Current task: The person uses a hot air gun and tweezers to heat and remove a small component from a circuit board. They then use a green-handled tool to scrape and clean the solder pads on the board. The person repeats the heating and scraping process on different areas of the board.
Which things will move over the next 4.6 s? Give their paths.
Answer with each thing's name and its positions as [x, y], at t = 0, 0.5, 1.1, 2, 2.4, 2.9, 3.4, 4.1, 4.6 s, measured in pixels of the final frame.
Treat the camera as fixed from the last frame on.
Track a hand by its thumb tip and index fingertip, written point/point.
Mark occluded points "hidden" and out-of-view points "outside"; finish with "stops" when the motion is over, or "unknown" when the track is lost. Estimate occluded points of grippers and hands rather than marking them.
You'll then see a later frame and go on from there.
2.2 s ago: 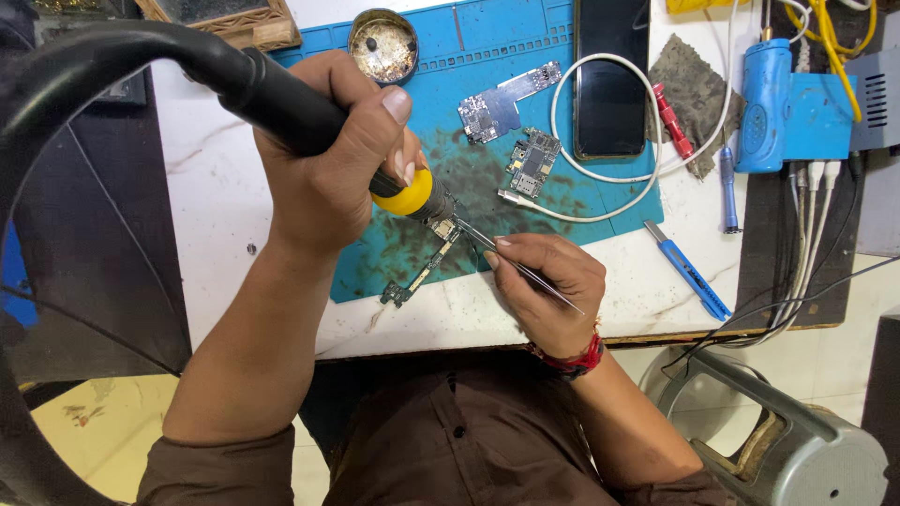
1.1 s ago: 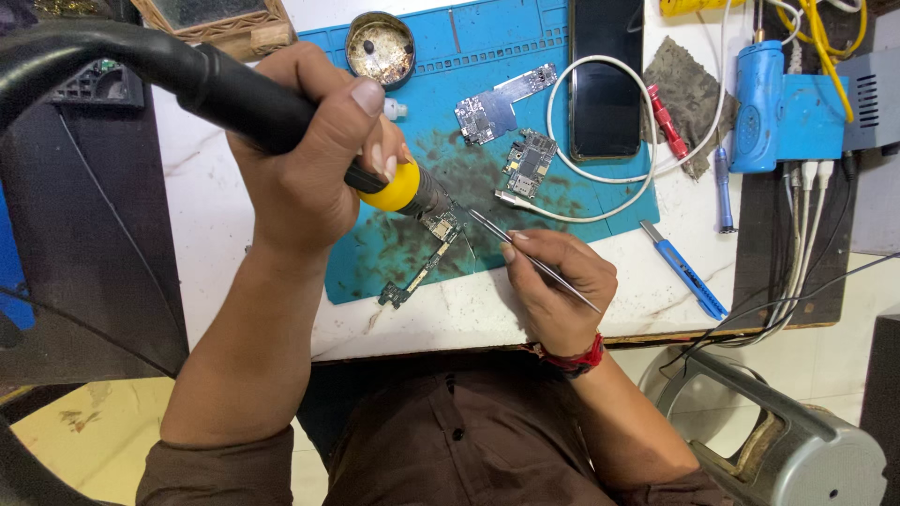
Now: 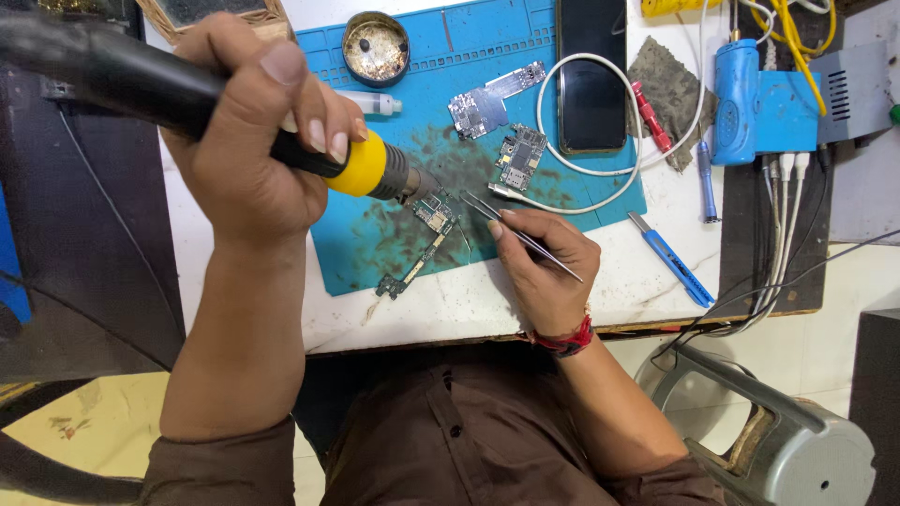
black and yellow hot air gun: [246, 122] outside [2, 387] stops
metal tweezers: [522, 238] [531, 252] [514, 251] [523, 246] [505, 251] [510, 272] [509, 273] [509, 272] [475, 330]
L-shaped green circuit board: [432, 243] [432, 243] [432, 243] [413, 242] stops
left hand: [275, 58]/[268, 117] outside/[46, 385] outside/[42, 373] [365, 277]/[383, 259] [406, 267]/[402, 251] [419, 267]/[410, 257] [427, 269]/[414, 251] [427, 267]/[416, 249] [428, 296]/[444, 279]
right hand: [499, 229]/[506, 215] [511, 242]/[506, 221] [488, 251]/[490, 226] [511, 245]/[506, 216] [486, 252]/[489, 225] [480, 261]/[487, 250] [478, 262]/[485, 252] [478, 261]/[485, 251] [442, 316]/[457, 306]

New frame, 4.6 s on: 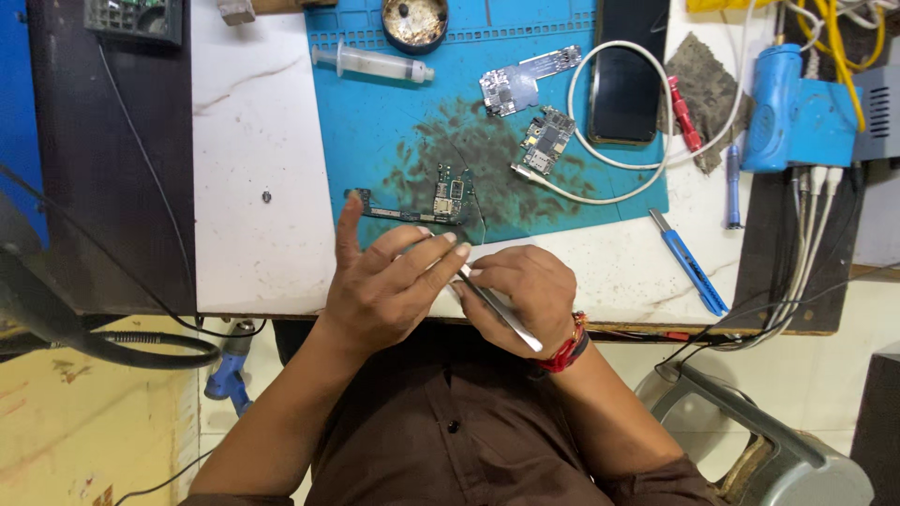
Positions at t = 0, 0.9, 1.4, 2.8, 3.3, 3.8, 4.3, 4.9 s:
metal tweezers: [491, 301] [348, 234] [384, 250] [395, 252] stops
green-handled soldering iron: hidden outside [595, 278] [513, 283] [519, 283] [511, 281] stops
left hand: [446, 265]/[464, 248] [412, 237]/[398, 226] [433, 237]/[421, 231] stops
right hand: [459, 284]/[477, 272] outside [595, 264]/[600, 250] [493, 273]/[509, 270] [502, 271]/[517, 267] [493, 269]/[507, 265] stops

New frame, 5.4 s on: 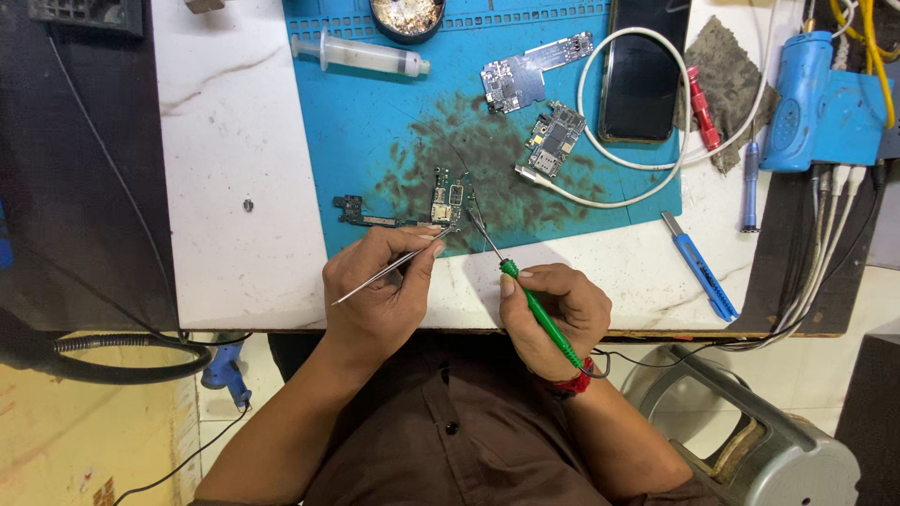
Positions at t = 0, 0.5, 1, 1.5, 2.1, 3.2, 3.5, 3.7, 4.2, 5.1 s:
green-handled soldering iron: [526, 292] [517, 293] [518, 293] [538, 285] [549, 301] [534, 288] stops
right hand: [510, 281]/[525, 277] [498, 282]/[512, 278] [498, 281]/[513, 277] [521, 272]/[536, 270] [534, 292]/[542, 286] [512, 278]/[526, 272] stops

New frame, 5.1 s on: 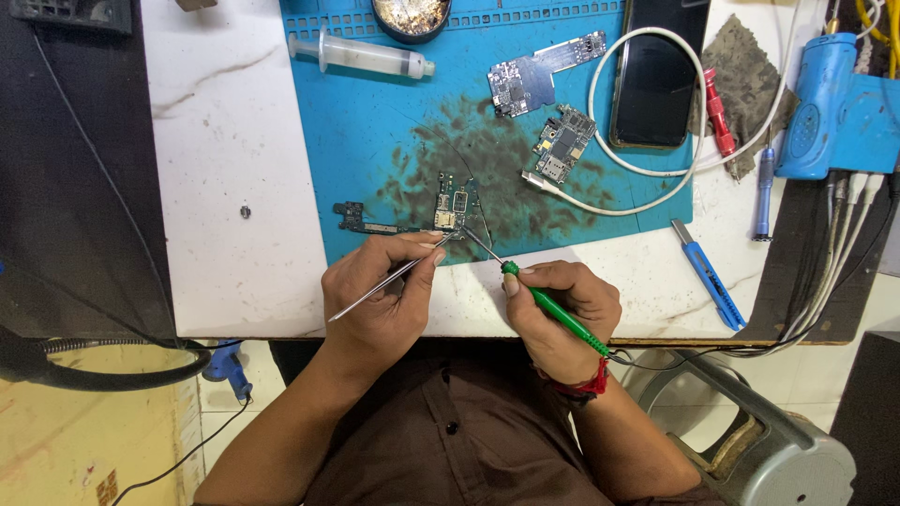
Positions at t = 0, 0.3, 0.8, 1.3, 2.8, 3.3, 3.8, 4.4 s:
metal tweezers: [390, 278] [390, 277] [388, 273] [387, 268] [419, 149] stops
green-handled soldering iron: [533, 292] [538, 291] [558, 284] [557, 303] [574, 285] [572, 285] [607, 304] [518, 287]
right hand: [513, 283]/[526, 275] [519, 280]/[532, 274] [537, 267]/[549, 266] [541, 289]/[546, 280] [557, 268]/[569, 261] [555, 269]/[567, 263] [583, 279]/[583, 254] [474, 285]/[489, 263]

